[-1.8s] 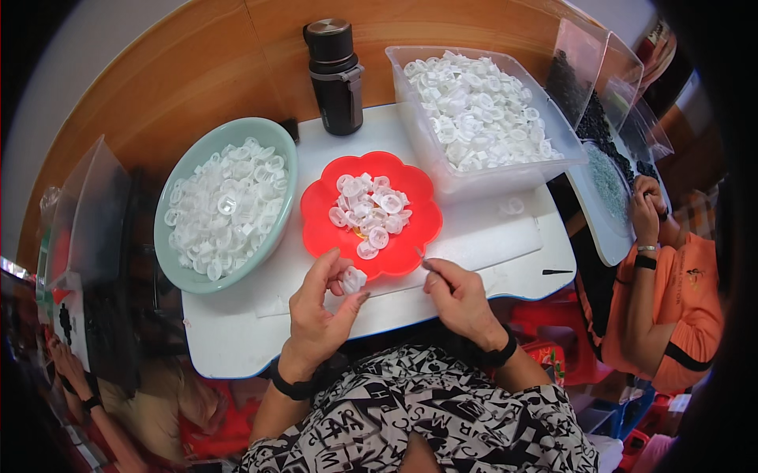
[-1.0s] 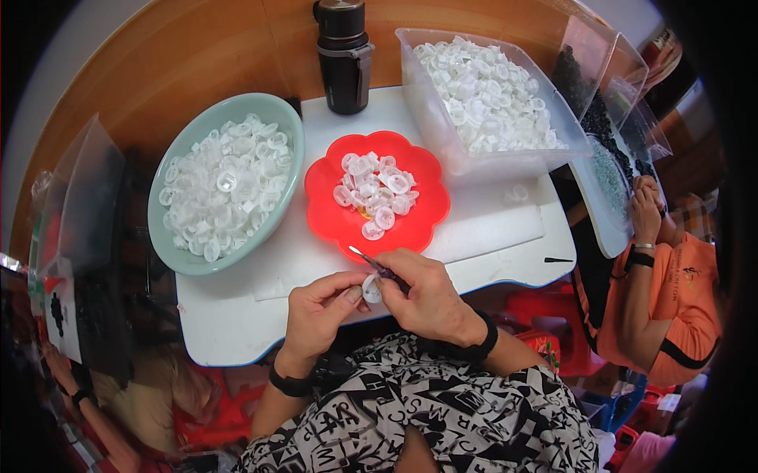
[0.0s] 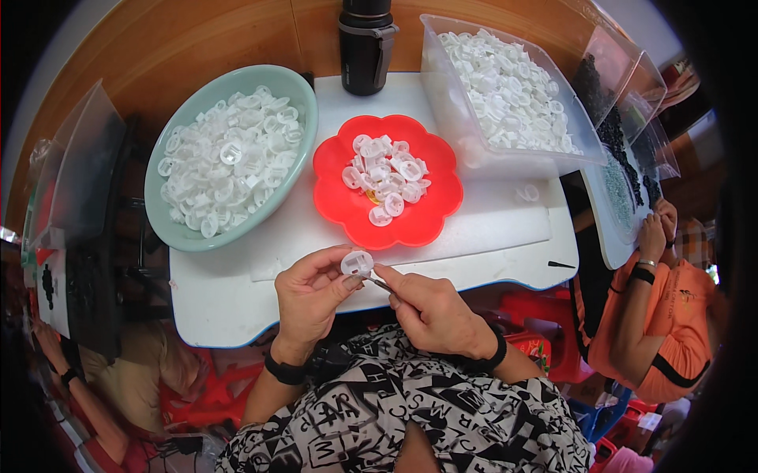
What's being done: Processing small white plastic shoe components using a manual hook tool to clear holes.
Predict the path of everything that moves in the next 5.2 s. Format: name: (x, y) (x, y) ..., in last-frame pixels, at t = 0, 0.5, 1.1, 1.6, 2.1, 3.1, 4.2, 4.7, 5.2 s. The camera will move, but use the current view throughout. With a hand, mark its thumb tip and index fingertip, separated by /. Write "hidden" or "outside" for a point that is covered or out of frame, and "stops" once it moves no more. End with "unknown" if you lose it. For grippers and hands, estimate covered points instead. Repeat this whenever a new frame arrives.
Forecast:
dark-handled metal hook tool: (384, 285) (378, 281) (384, 274) (381, 272) (368, 269) (369, 272) (369, 274) (374, 267) (375, 270)
right hand: (400, 303)/(380, 264) (400, 302)/(371, 259) (406, 295)/(379, 255) (408, 298)/(381, 257) (395, 293)/(381, 269) (385, 299)/(369, 264) (407, 303)/(395, 275) (404, 301)/(397, 274) (395, 298)/(386, 274)

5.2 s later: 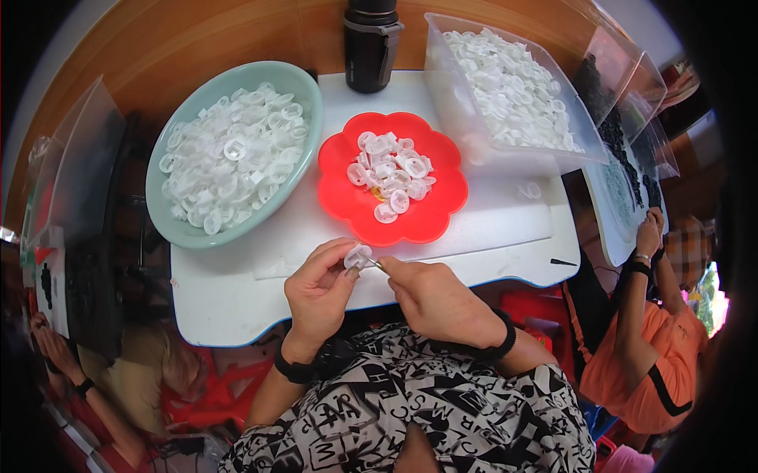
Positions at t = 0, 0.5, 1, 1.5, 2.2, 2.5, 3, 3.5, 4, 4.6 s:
dark-handled metal hook tool: (380, 266) (373, 269) (369, 268) (432, 238) (482, 214) (483, 218) (486, 222) (478, 219) (467, 220) (479, 231)
small white plastic shoe component: (358, 257) (358, 260) (360, 264) (247, 172) hidden hidden hidden hidden hidden hidden
small white plastic shoe component: (385, 213) (385, 213) (385, 213) (385, 213) (385, 213) (386, 208) (387, 221) (378, 247) (361, 274) (382, 291)
left hand: (356, 270)/(353, 242) (354, 274)/(356, 245) (353, 275)/(358, 252) (267, 206)/(241, 170) (385, 228)/(381, 208) (410, 244)/(398, 210) (395, 252)/(394, 225) (377, 244)/(375, 230) (356, 266)/(361, 265) (371, 288)/(371, 278)
right hand: (401, 294)/(391, 271) (403, 302)/(390, 268) (410, 304)/(389, 267) (447, 264)/(430, 245) (482, 226)/(472, 223) (483, 229)/(473, 226) (486, 232)/(476, 232) (478, 230)/(468, 228) (470, 231)/(465, 222) (482, 240)/(474, 232)

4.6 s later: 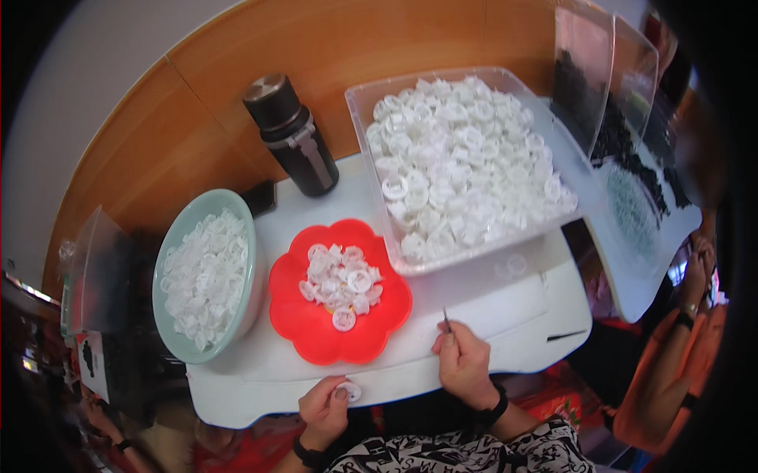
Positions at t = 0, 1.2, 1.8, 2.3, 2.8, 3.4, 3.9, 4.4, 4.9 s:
dark-handled metal hook tool: (448, 324) (441, 330) (354, 408) (350, 432) (352, 430) (350, 421) (343, 405) (349, 398) (347, 397)
small white plastic shoe component: (348, 391) (327, 408) (336, 420) (324, 426) (326, 427) (328, 421) (326, 408) (324, 384) (326, 383)
left hand: (339, 389)/(341, 379) (321, 410)/(319, 389) (336, 424)/(331, 407) (324, 430)/(324, 410) (324, 430)/(325, 412) (329, 426)/(327, 407) (330, 411)/(327, 395) (327, 392)/(322, 371) (332, 391)/(323, 373)
right hand: (451, 334)/(443, 326) (437, 347)/(430, 340) (344, 421)/(343, 409) (368, 443)/(344, 418) (372, 444)/(341, 417) (372, 440)/(354, 418) (369, 426)/(349, 404) (356, 412)/(343, 392) (352, 410)/(340, 388)

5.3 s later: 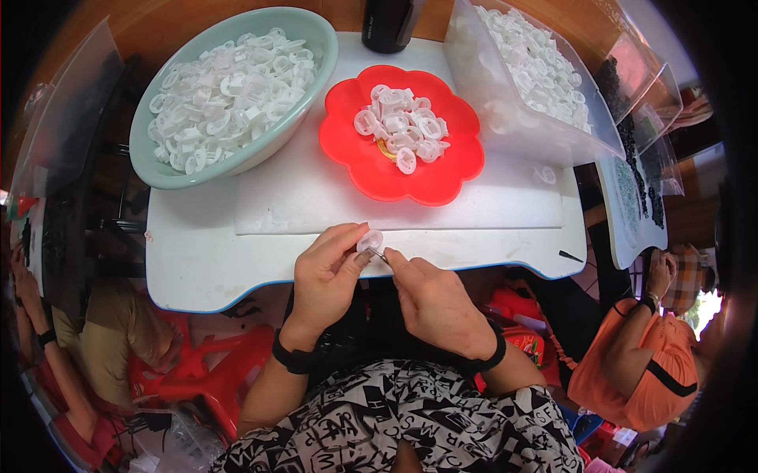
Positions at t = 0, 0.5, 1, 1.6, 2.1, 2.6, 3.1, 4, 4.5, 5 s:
dark-handled metal hook tool: (383, 257) (385, 255) (379, 254) (385, 255) (378, 253) (385, 255) (378, 252) (460, 212) (464, 209) (467, 208)
left hand: (366, 256)/(367, 227) (368, 258)/(369, 223) (363, 260)/(370, 231) (364, 253)/(363, 225) (361, 253)/(363, 229) (364, 250)/(367, 223) (363, 258)/(373, 227) (254, 146)/(229, 105) (406, 186)/(409, 163) (406, 173)/(409, 162)
right hand: (404, 286)/(393, 251) (409, 286)/(395, 248) (411, 289)/(402, 252) (404, 289)/(404, 269) (398, 279)/(392, 262) (399, 277)/(391, 267) (397, 289)/(395, 259) (464, 230)/(454, 220) (466, 226)/(456, 218) (469, 225)/(458, 219)

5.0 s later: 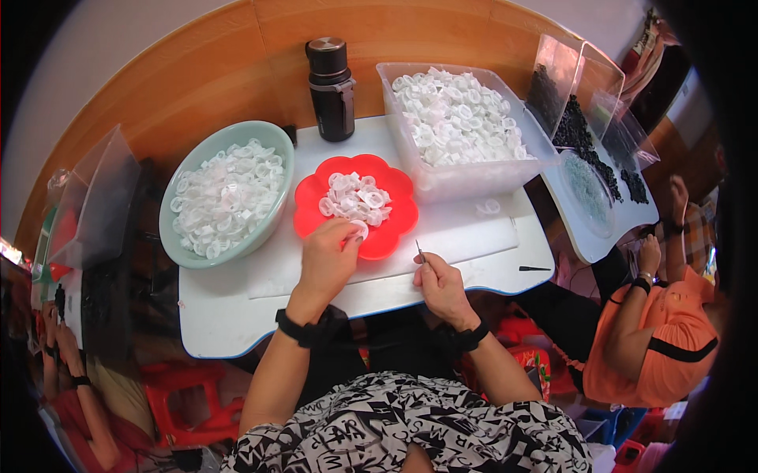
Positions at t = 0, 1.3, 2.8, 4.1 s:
dark-handled metal hook tool: (420, 253) (363, 289) (353, 295) (358, 301)
small white plastic shoe component: (358, 231) (336, 295) (340, 292) (342, 291)
left hand: (359, 238)/(360, 229) (333, 304)/(327, 278) (340, 301)/(336, 281) (346, 302)/(341, 280)
right hand: (424, 265)/(416, 263) (371, 303)/(363, 279) (374, 314)/(354, 288) (367, 311)/(354, 294)

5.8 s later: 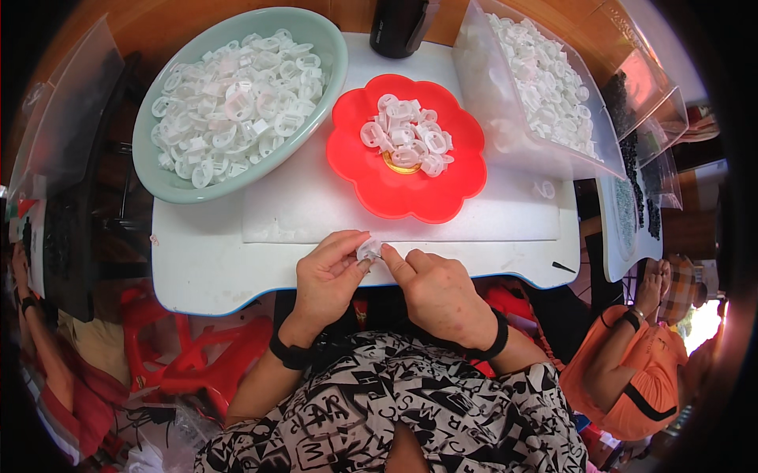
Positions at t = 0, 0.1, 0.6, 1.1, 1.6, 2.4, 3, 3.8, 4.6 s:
dark-handled metal hook tool: (379, 257) (379, 257) (375, 254) (379, 257) (376, 251) (406, 243) (405, 245) (408, 250) (378, 269)
small white plastic shoe component: hidden hidden hidden hidden hidden hidden (396, 150) (387, 256) (359, 250)
left hand: (370, 264)/(371, 234) (369, 265)/(371, 238) (367, 263)/(368, 238) (364, 260)/(363, 233) (365, 261)/(364, 235) (182, 101)/(216, 86) (394, 185)/(404, 166) (369, 271)/(372, 241) (352, 257)/(354, 235)
right hand: (411, 287)/(391, 247) (414, 288)/(391, 249) (411, 287)/(393, 248) (401, 297)/(395, 256) (406, 291)/(391, 255) (423, 268)/(411, 241) (420, 269)/(410, 245) (397, 260)/(397, 243) (389, 287)/(376, 251)

